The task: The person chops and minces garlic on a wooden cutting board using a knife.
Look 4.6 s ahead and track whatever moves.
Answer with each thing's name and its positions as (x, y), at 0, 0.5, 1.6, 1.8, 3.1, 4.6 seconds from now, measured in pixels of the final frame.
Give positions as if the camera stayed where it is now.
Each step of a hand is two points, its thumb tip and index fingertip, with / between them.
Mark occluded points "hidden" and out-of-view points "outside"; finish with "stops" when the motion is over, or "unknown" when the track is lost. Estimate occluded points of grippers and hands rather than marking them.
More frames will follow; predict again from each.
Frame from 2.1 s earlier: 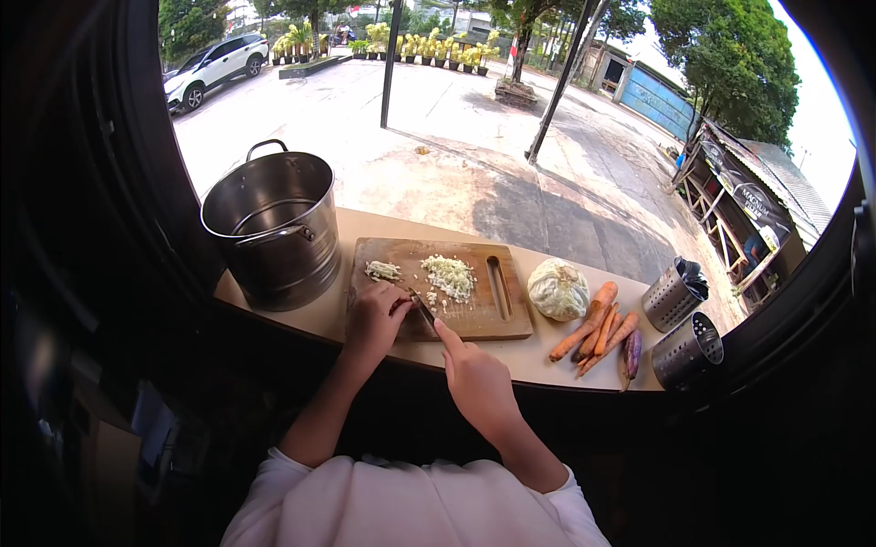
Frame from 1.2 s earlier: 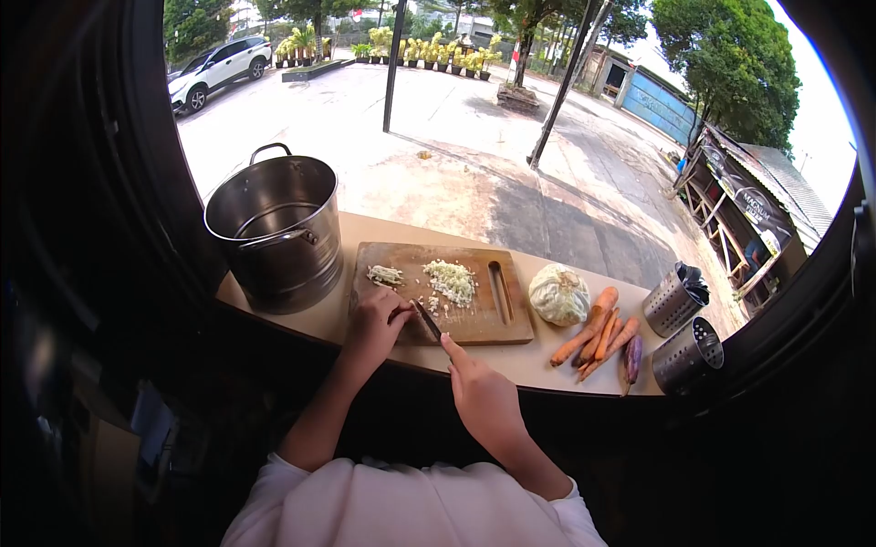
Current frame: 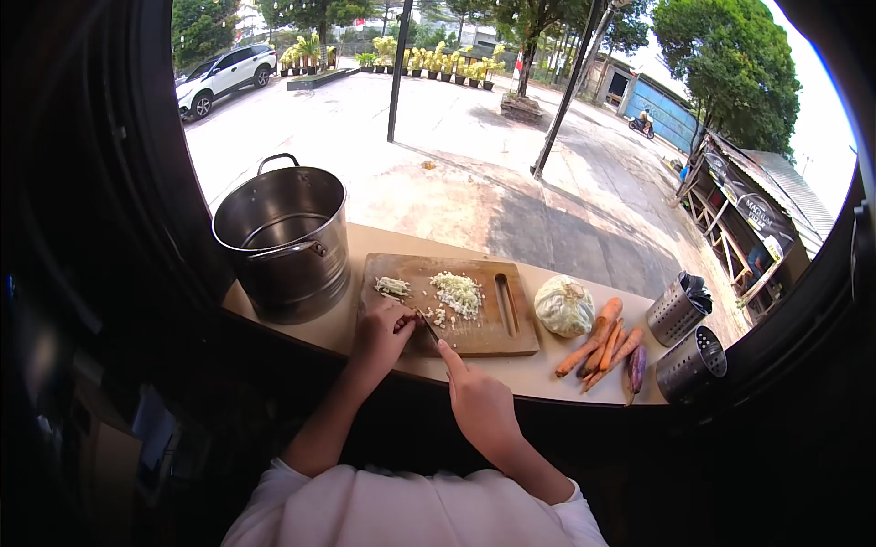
kitchen knife with dark handle: (433, 332) (452, 341) (448, 340) (440, 339) stops
right hand: (450, 380)/(444, 348) (471, 378)/(468, 347) (469, 376)/(464, 345) (460, 376)/(456, 344) stops

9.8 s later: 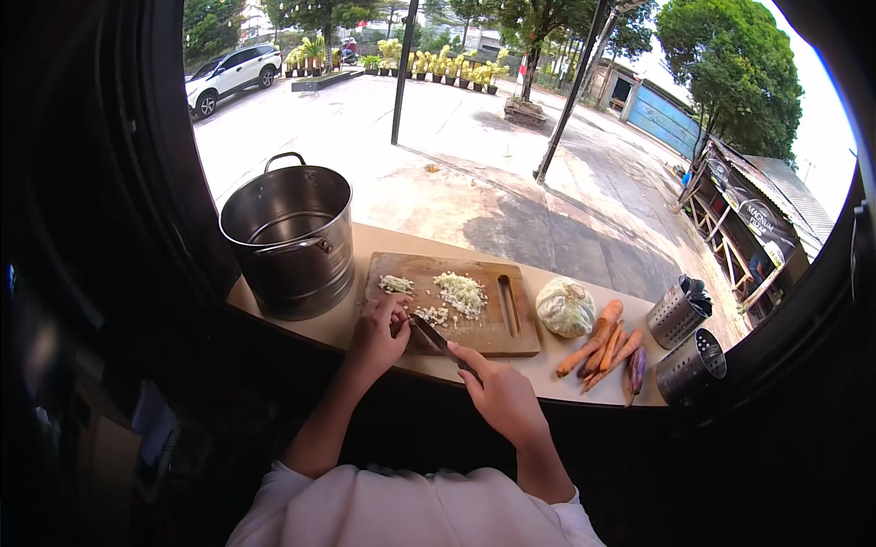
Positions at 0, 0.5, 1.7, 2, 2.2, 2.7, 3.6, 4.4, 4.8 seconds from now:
kitchen knife with dark handle: (437, 338) (442, 334) (440, 333) (435, 328) (444, 333) (437, 331) (437, 331) (436, 331) (467, 321)
left hand: (403, 323)/(408, 300) (405, 323)/(409, 301) (404, 318)/(406, 299) (402, 318)/(408, 300) (400, 317)/(406, 301) (403, 318)/(407, 302) (401, 316)/(406, 302) (402, 314)/(406, 303) (422, 311)/(427, 297)
right hand: (462, 373)/(454, 345) (469, 370)/(460, 341) (462, 365)/(453, 339) (457, 360)/(447, 333) (467, 362)/(459, 334) (458, 360)/(450, 333) (461, 362)/(452, 336) (457, 357)/(448, 328) (483, 350)/(487, 329)

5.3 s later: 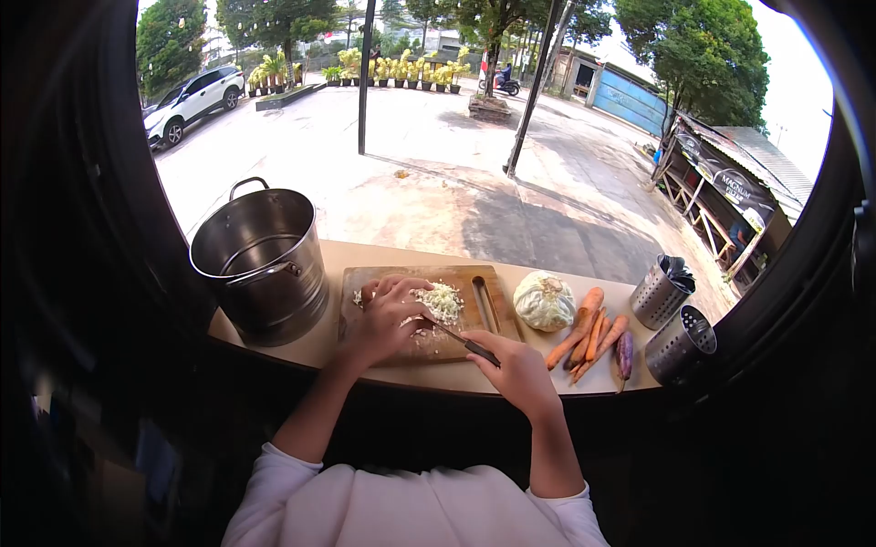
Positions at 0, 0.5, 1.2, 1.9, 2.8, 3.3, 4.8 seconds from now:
kitchen knife with dark handle: (456, 336) (476, 331) (439, 327) (428, 338) (436, 320) (450, 299) (454, 306)
left hand: (418, 325)/(427, 322) (409, 310)/(409, 307) (375, 284)/(391, 277) (381, 322)/(376, 290) (368, 314)/(372, 292) (370, 320)/(376, 300) (404, 344)/(402, 334)
right hand: (470, 358)/(468, 334) (495, 356)/(501, 339) (460, 347)/(467, 334) (455, 354)/(460, 343) (458, 343)/(465, 329) (471, 329)/(480, 319) (472, 332)/(480, 323)

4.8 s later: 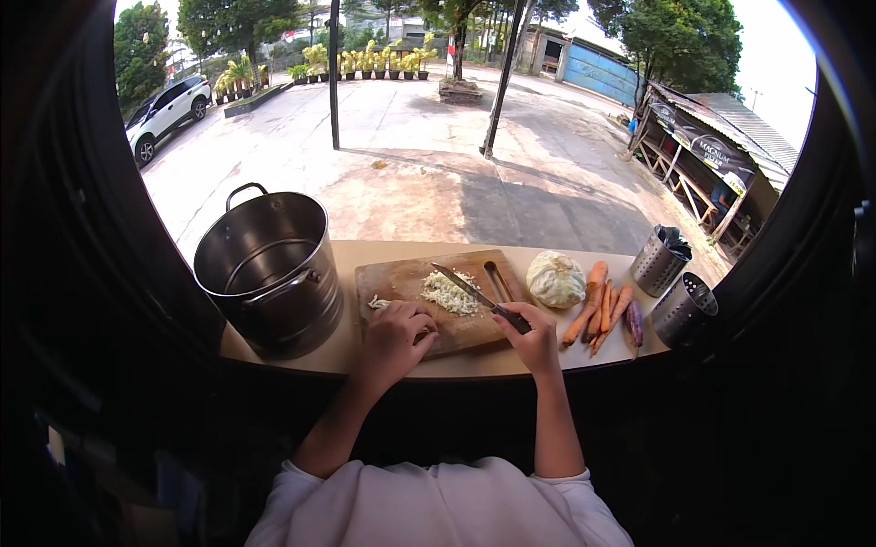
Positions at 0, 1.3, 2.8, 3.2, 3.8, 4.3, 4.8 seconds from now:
kitchen knife with dark handle: (476, 294) (475, 295) (442, 324) (440, 338) (434, 334) (435, 341) (431, 333)
left hand: (432, 337)/(429, 327) (421, 336)/(425, 321) (419, 334)/(412, 329) stops
right hand: (497, 317)/(503, 307) (498, 318)/(503, 308) (471, 367)/(457, 336) (472, 379)/(456, 345) (468, 374)/(453, 340) (466, 383)/(451, 350) (462, 374)/(447, 344)

